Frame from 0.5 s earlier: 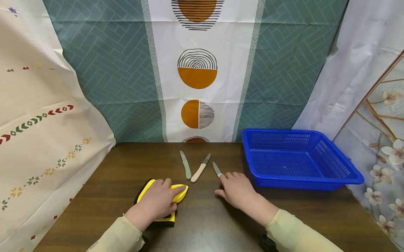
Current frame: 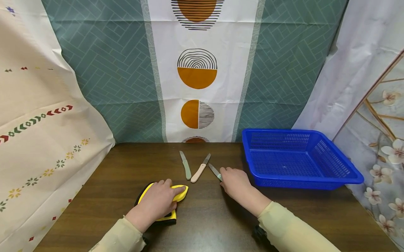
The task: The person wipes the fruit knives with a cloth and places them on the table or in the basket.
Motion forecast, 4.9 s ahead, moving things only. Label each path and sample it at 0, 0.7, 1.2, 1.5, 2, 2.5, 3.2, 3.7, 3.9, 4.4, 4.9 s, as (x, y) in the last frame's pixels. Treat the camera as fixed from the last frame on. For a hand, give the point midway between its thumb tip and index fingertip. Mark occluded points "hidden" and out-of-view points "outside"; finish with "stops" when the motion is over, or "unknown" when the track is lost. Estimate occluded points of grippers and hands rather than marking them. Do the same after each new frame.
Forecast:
yellow cloth with black trim: (162, 201) (162, 196) (172, 187) (176, 182) (180, 178) (185, 180) (188, 184) (187, 183) (184, 180) (179, 176) (171, 173)
fruit knife with light blue handle: (220, 177) (222, 179) (224, 175) (225, 173) (222, 169) (219, 168) stops
left hand: (178, 197) (176, 190) (185, 178) (190, 173) (196, 168) (200, 169) (204, 175) (202, 173) (200, 171) (197, 166) (186, 162)
right hand: (221, 182) (227, 185) (229, 182) (227, 179) (225, 175) stops

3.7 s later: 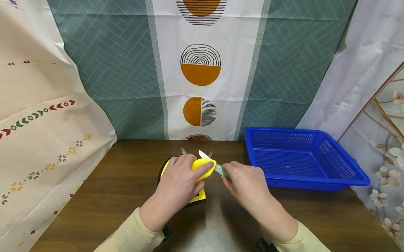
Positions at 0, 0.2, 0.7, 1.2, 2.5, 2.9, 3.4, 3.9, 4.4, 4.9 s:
yellow cloth with black trim: (188, 181) (185, 178) (180, 174) (172, 170) (188, 181) (188, 182) (186, 180) (179, 174) (173, 171) (168, 169)
left hand: (204, 171) (202, 170) (199, 164) (188, 160) (204, 173) (204, 173) (202, 171) (198, 165) (189, 161) (183, 157)

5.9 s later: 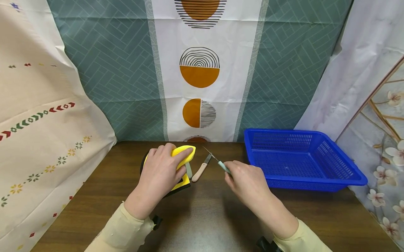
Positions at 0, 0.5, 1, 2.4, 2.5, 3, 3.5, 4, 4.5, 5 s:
yellow cloth with black trim: (169, 169) (170, 170) (171, 171) (185, 178) (187, 179) (190, 182) (187, 181) (181, 176) (175, 173) (169, 170)
left hand: (185, 158) (186, 158) (188, 160) (200, 168) (201, 170) (205, 173) (202, 171) (198, 167) (192, 164) (185, 159)

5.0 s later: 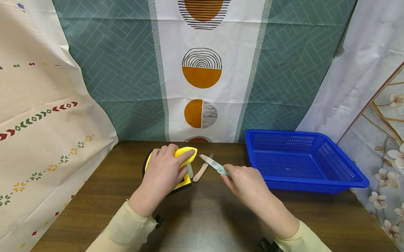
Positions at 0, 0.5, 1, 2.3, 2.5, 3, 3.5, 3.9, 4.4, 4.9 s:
yellow cloth with black trim: (170, 170) (180, 173) (188, 179) (181, 174) (179, 173) (173, 170) (182, 175) (190, 181) (190, 182) (188, 180)
left hand: (187, 159) (197, 163) (202, 170) (199, 164) (197, 164) (188, 159) (199, 165) (204, 172) (205, 173) (202, 171)

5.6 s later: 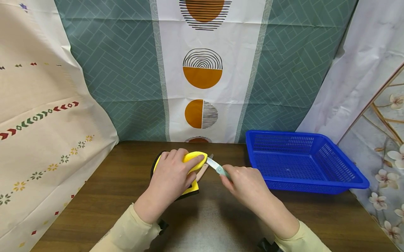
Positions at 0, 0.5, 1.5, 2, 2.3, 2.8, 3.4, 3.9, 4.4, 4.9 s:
yellow cloth with black trim: (180, 174) (175, 171) (175, 169) (175, 172) (174, 172) (175, 175) (175, 178) (174, 183) (171, 186) (172, 187)
fruit knife with light blue handle: (220, 170) (221, 170) (236, 156) (260, 148) (269, 151) (269, 157) (268, 166) (262, 169) stops
left hand: (197, 165) (190, 161) (190, 159) (190, 161) (190, 161) (191, 164) (192, 167) (190, 171) (187, 174) (187, 176)
right hand: (221, 174) (222, 174) (237, 161) (263, 155) (271, 158) (272, 165) (267, 169) (262, 172) (263, 173) (266, 163)

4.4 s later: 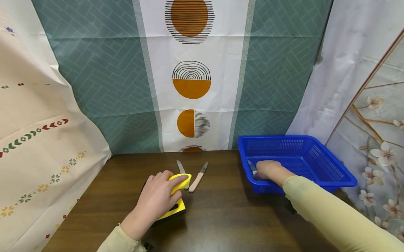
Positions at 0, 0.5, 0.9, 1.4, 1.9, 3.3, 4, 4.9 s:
yellow cloth with black trim: (165, 197) (166, 198) (164, 198) (162, 196) (158, 195) stops
fruit knife with beige handle: (199, 177) (199, 177) (199, 177) (199, 177) (199, 177) (203, 175) (206, 176) (210, 179)
left hand: (181, 184) (181, 186) (178, 187) (175, 184) (173, 182) stops
right hand: (257, 177) (259, 168) (250, 156) (225, 164) (202, 181) (197, 193) (208, 185) (214, 185)

